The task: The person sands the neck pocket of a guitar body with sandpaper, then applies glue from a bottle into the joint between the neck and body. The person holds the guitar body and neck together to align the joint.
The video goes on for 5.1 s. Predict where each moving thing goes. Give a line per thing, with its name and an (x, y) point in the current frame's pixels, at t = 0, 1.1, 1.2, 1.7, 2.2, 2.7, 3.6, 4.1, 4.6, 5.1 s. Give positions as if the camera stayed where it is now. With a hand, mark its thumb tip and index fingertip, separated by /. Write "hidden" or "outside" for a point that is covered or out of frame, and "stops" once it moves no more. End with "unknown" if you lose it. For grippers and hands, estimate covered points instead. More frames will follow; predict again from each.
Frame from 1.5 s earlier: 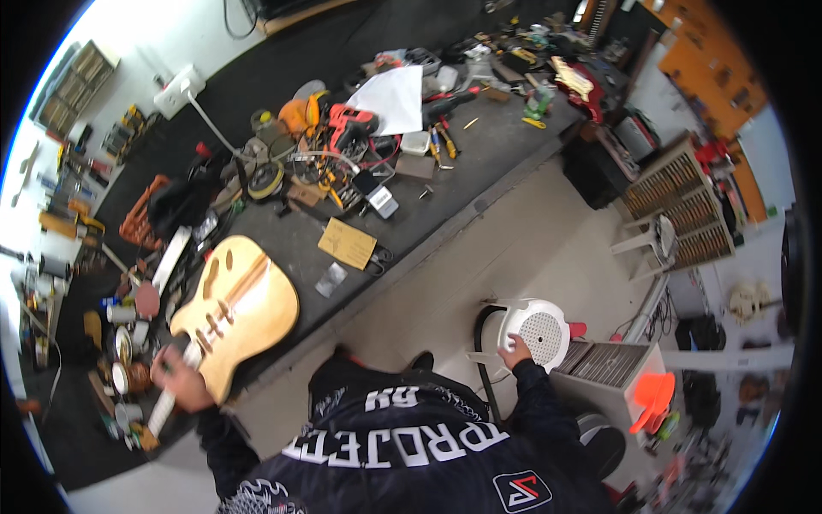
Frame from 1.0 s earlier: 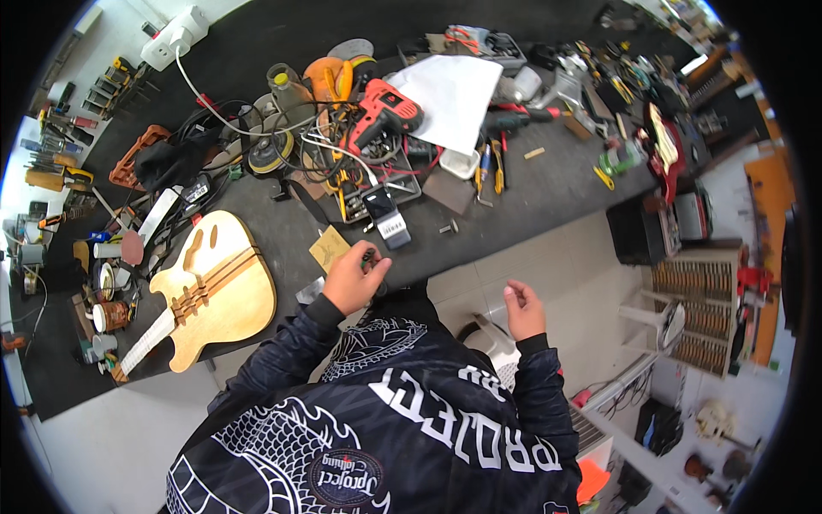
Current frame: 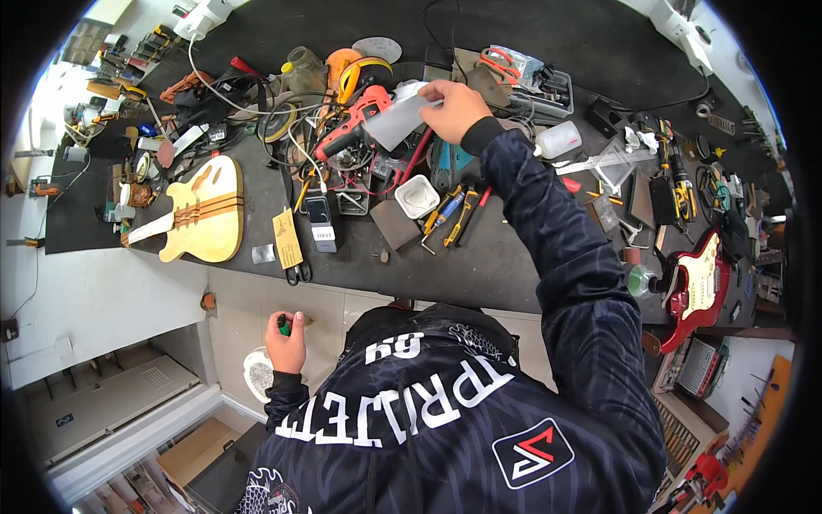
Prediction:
green lighter: (285, 325) (522, 374) (544, 387) (626, 403) hidden hidden hidden hidden (662, 437) hidden
white glue bottle with blue needle tip: hidden hidden hidden hidden hidden hidden hidden (711, 174) (780, 233) (764, 370)
white paper sheet: (398, 117) (429, 127) stops
left hand: (299, 313)/(292, 319) (524, 393)/(544, 380) (547, 409)/(566, 394) (526, 347)/(518, 327) (524, 339)/(515, 331) (527, 365)/(516, 359) (718, 175)/(717, 169) (710, 174)/(712, 169) (780, 242)/(778, 233) (758, 376)/(766, 369)
right hand: (426, 105)/(422, 96) (502, 384)/(512, 365) (526, 393)/(532, 379) (621, 400)/(617, 397) (596, 451)/(582, 460) (634, 410)/(619, 419) (626, 466)/(620, 474) (632, 464)/(625, 472) (664, 430)/(659, 433) (700, 386)/(691, 391)

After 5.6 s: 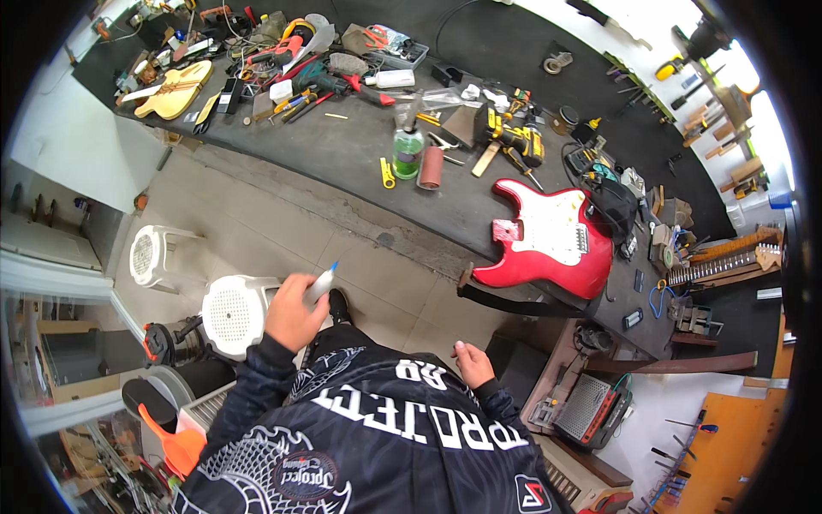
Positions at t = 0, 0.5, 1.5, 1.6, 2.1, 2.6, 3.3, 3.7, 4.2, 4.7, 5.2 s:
green lighter: hidden hidden hidden hidden (123, 124) (114, 120) (104, 117) (82, 109) (68, 115) stops
white glue bottle with blue needle tip: (320, 285) (178, 249) (119, 234) (103, 235) (89, 209) (96, 163) (82, 146) (71, 130) (62, 132) stops
left hand: (321, 298)/(314, 283) (184, 251)/(177, 248) (122, 232)/(119, 235) (105, 234)/(103, 237) (90, 209)/(88, 211) (97, 164)/(95, 165) (83, 147)/(81, 147) (71, 133)/(68, 130) (63, 135)/(59, 132) stops
right hand: (459, 344)/(454, 358) (317, 207)/(332, 228) (147, 142)/(159, 148) (125, 143)/(136, 150) (116, 124)/(123, 129) (119, 103)/(124, 108) (104, 111)/(105, 119) (82, 105)/(82, 109) (68, 111)/(69, 114) stops

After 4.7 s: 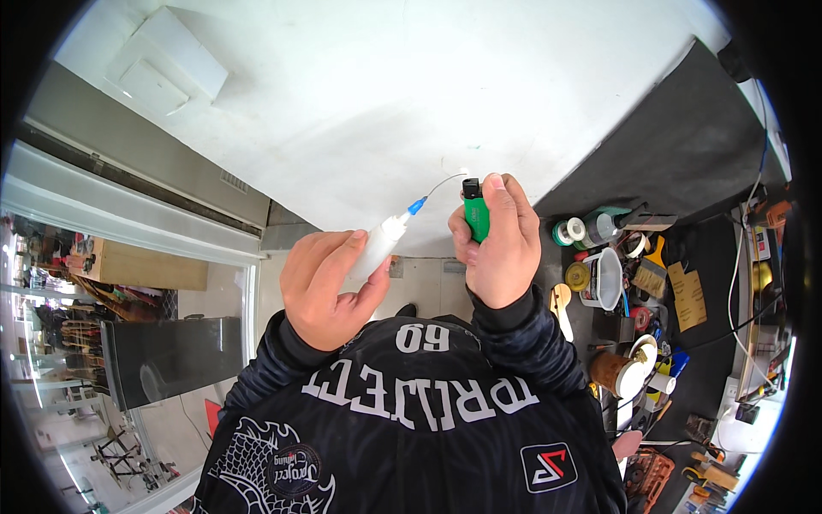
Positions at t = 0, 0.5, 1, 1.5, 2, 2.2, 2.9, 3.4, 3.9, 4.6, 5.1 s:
green lighter: (477, 211) (487, 210) (496, 219) (499, 230) (494, 232) (492, 230) (458, 306) (455, 303) (449, 221) (501, 321) (585, 422)
white glue bottle with blue needle tip: (378, 248) (382, 243) (387, 237) (382, 244) (386, 251) (388, 250) (399, 223) (389, 227) (364, 219) (375, 207) (496, 299)
left hand: (369, 259)/(362, 234) (374, 253)/(369, 230) (369, 252)/(373, 224) (362, 258)/(374, 231) (370, 267)/(377, 238) (371, 263)/(380, 237) (384, 234)/(395, 209) (376, 240)/(379, 215) (358, 237)/(355, 211) (376, 213)/(370, 202) (496, 307)/(494, 290)
right hand: (496, 173)/(480, 202) (508, 175)/(491, 207) (513, 184)/(492, 214) (508, 195)/(491, 229) (502, 198)/(482, 220) (503, 199)/(479, 215) (475, 275)/(446, 295) (467, 273)/(441, 297) (461, 191)/(422, 227) (488, 317)/(493, 313) (579, 428)/(589, 429)

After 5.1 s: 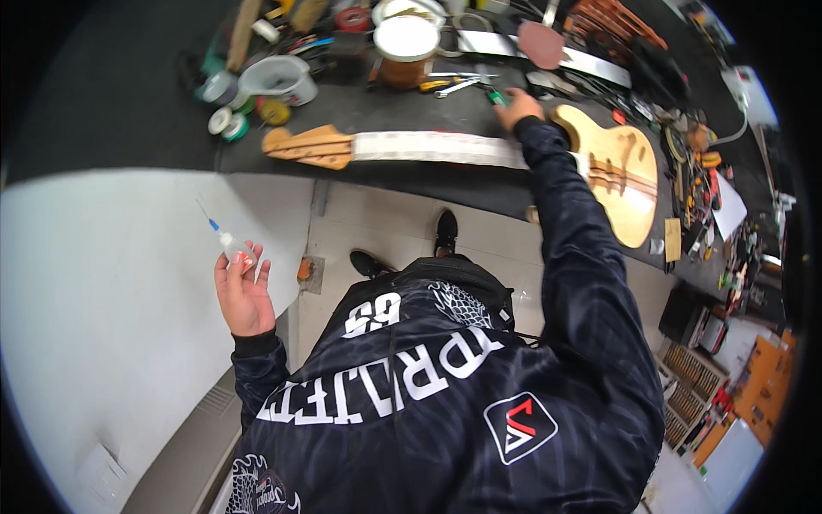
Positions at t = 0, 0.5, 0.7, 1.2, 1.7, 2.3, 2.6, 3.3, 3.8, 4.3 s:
green lighter: (495, 96) (518, 95) stops
white glue bottle with blue needle tip: (236, 251) (495, 169) (537, 174) (650, 252) (687, 255) (713, 255) (716, 269) (721, 290) (730, 300) (747, 281)
natural wood guitar with taped neck: (604, 171) (604, 171) (604, 171) (591, 176) (572, 168) (709, 205) (746, 226) (715, 226) (731, 237) (722, 257)
left hand: (236, 256)/(233, 248) (494, 175)/(491, 162) (536, 185)/(530, 177) (485, 149)/(492, 165) (462, 133)/(467, 133) (725, 150)/(704, 135) (787, 240)/(776, 206) unknown
right hand: (497, 106)/(507, 92) (499, 211)/(503, 172) (535, 189)/(537, 177) (639, 258)/(641, 250) (683, 263)/(683, 253) (708, 265)/(710, 252) (713, 280)/(714, 262) (723, 299)/(721, 278) (731, 309)/(729, 287) (754, 296)/(746, 263)

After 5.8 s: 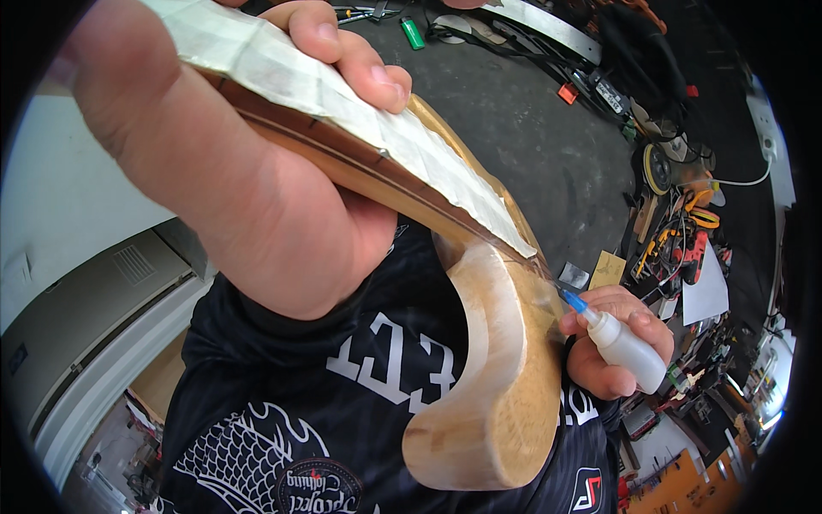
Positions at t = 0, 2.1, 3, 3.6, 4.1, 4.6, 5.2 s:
white glue bottle with blue needle tip: (625, 351) (605, 356) (614, 354) stops
natural wood guitar with taped neck: (501, 276) hidden (510, 259) (516, 247) stops
right hand: (602, 410)/(646, 311) (563, 414)/(618, 319) (573, 411)/(629, 319) (576, 410)/(630, 312) (578, 410)/(635, 313) (572, 412)/(627, 316) (573, 411)/(628, 318)

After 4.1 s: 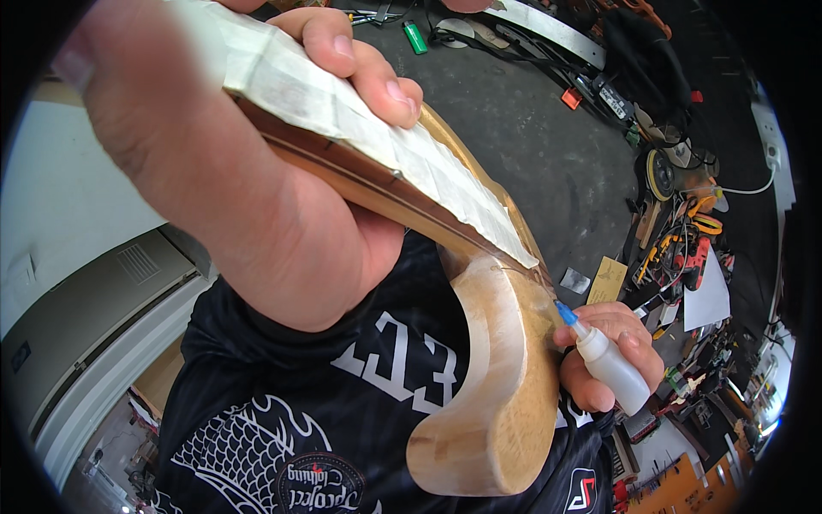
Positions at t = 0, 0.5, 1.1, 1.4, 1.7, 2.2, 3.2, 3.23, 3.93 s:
white glue bottle with blue needle tip: (613, 369) (608, 372) (608, 372) (611, 376) (612, 372) (611, 368) (618, 364) (627, 363) (653, 209)
natural wood guitar with taped neck: (507, 285) (507, 286) (506, 287) (509, 291) (511, 294) (515, 291) (515, 285) (513, 286) (568, 321)
right hand: (570, 425)/(629, 334) (564, 426)/(620, 337) (564, 426)/(621, 339) (568, 428)/(629, 342) (570, 426)/(631, 337) (571, 422)/(626, 334) (603, 407)/(639, 327) (615, 402)/(645, 323) (669, 214)/(654, 190)

